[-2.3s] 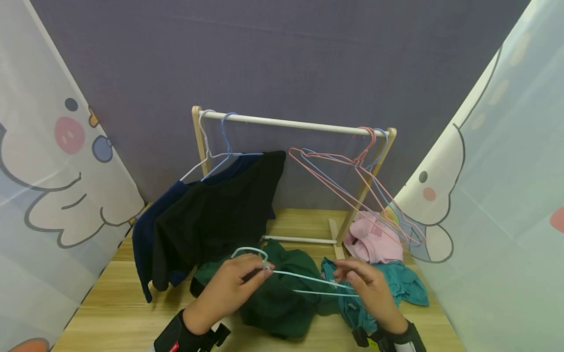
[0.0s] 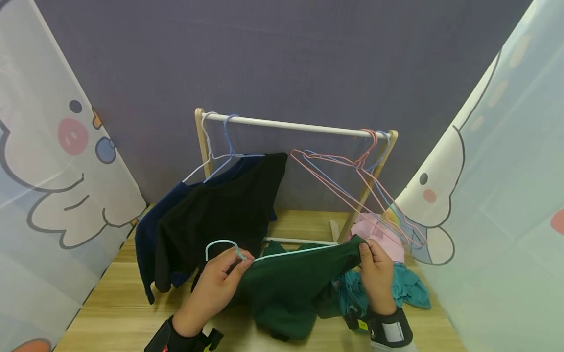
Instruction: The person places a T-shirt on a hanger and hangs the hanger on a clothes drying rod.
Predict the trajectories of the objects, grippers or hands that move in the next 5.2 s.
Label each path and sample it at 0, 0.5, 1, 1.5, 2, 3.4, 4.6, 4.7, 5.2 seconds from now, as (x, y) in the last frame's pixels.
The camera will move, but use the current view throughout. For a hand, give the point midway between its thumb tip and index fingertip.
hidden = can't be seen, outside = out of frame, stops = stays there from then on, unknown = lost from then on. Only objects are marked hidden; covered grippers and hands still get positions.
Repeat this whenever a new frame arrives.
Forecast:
mint green hanger: (256, 260) (270, 271) (268, 269) (268, 267) (259, 256) (267, 268) (279, 277) (279, 277) (287, 278)
dark green T-shirt: (289, 286) (289, 296) (290, 293) (290, 294) (284, 288) (288, 294) (281, 300) stops
left hand: (249, 267) (265, 280) (263, 279) (263, 276) (254, 265) (263, 277) (284, 293) (284, 293) (276, 291)
right hand: (362, 249) (342, 255) (350, 252) (359, 249) (325, 275) (334, 261) (283, 291) (283, 291) (293, 285)

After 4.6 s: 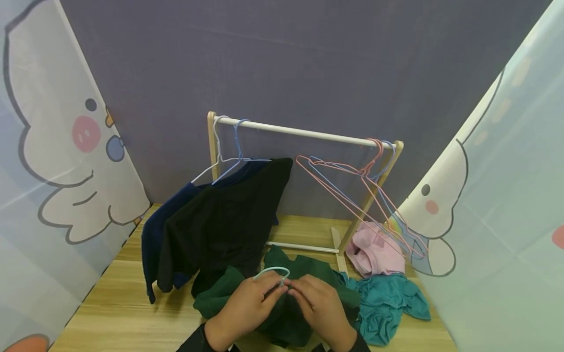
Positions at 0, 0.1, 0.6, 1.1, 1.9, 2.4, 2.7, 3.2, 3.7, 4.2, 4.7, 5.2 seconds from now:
mint green hanger: (284, 280) (284, 280) (291, 280) (296, 270) (298, 264) (304, 267) (303, 265) (304, 271) (318, 272) (339, 256) (379, 226) (358, 218)
dark green T-shirt: (285, 302) (285, 302) (287, 304) (288, 302) (291, 299) (293, 300) (293, 299) (292, 303) (295, 303) (302, 292) (310, 267) (307, 270)
left hand: (288, 295) (288, 296) (280, 293) (265, 286) (256, 283) (250, 286) (245, 280) (248, 280) (243, 271) (229, 250) (226, 251) (206, 235)
right hand: (287, 294) (287, 294) (297, 288) (312, 278) (336, 281) (343, 285) (348, 290) (349, 313) (365, 316) (386, 307) (418, 299) unknown

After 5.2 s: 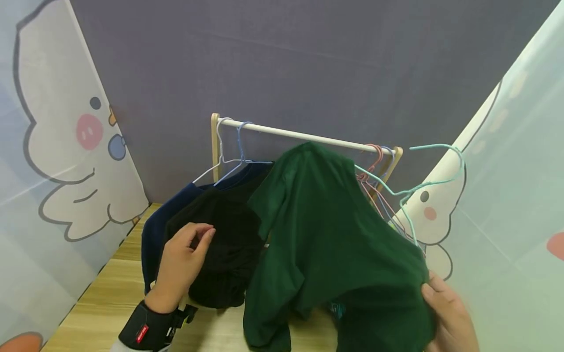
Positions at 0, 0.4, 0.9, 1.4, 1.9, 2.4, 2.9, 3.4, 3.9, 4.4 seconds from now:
mint green hanger: (358, 221) (342, 215) (315, 225) (316, 224) (324, 195) (313, 158) (295, 160) (284, 162) (275, 162) (272, 165)
dark green T-shirt: (307, 272) (305, 275) (291, 281) (290, 281) (293, 269) (284, 250) (273, 259) (268, 266) (260, 266) (257, 266)
black T-shirt: (227, 235) (232, 229) (239, 232) (237, 237) (234, 240) (229, 243) (230, 244) (229, 243) (224, 245) (222, 245)
left hand: (207, 235) (188, 218) (190, 221) (200, 229) (203, 231) stops

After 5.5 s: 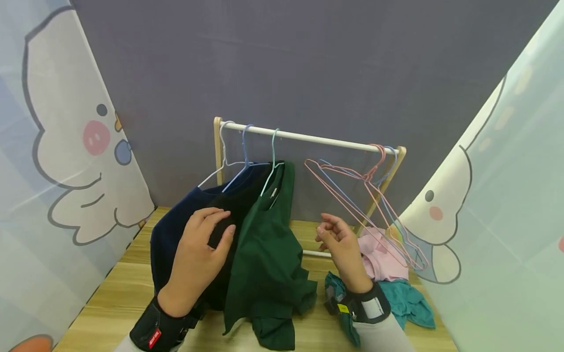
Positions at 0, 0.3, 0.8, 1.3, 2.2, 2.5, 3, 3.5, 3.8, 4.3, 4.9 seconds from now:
mint green hanger: (273, 169) (273, 169) (274, 167) (270, 166) (261, 163) (261, 163) (256, 163) stops
dark green T-shirt: (267, 259) (267, 259) (269, 258) (267, 254) (261, 251) (261, 251) (257, 250) stops
teal T-shirt: (394, 303) (394, 303) (394, 303) (379, 296) (372, 300) (361, 300) (346, 299) (342, 300) (340, 300) (338, 309) (338, 309)
left hand: (228, 224) (252, 229) (246, 230) (236, 223) (218, 214) (219, 214) (212, 212) (212, 213) stops
right hand: (320, 225) (349, 247) (358, 303) (362, 316) (351, 319) (338, 321) (320, 320) unknown

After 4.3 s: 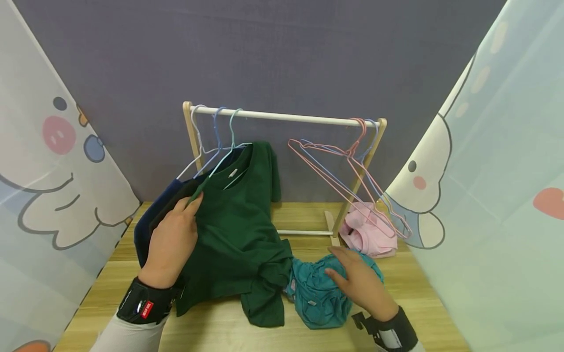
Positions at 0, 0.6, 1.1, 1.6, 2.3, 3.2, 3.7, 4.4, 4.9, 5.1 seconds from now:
pink hanger: (345, 163) (345, 163) (339, 166) (338, 167) (340, 161) (343, 204) (328, 232) (329, 234) stops
left hand: (191, 207) (192, 210) (194, 211) (195, 212) (196, 215) (201, 211) (203, 210) (287, 256) (297, 270) (290, 267)
right hand: (329, 264) (371, 195) (363, 199) (357, 206) (358, 202) (366, 252) (352, 275) (352, 279) stops

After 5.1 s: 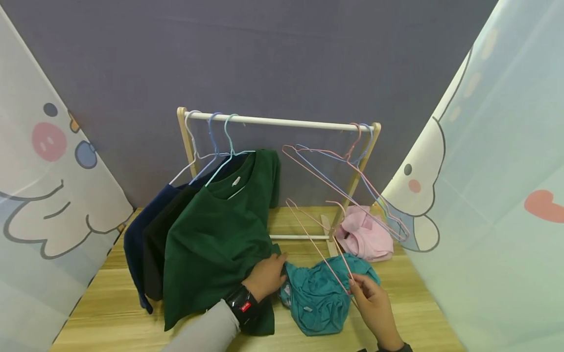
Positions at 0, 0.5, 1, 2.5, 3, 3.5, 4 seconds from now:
teal T-shirt: (324, 293) (323, 294) (323, 291) (321, 282) (291, 264) (279, 281) (270, 288)
left hand: (286, 272) (287, 270) (291, 255) (294, 235) (273, 200) (261, 202) (248, 222)
right hand: (351, 285) (349, 286) (346, 287) (347, 287) (347, 283) (345, 284) (361, 291)

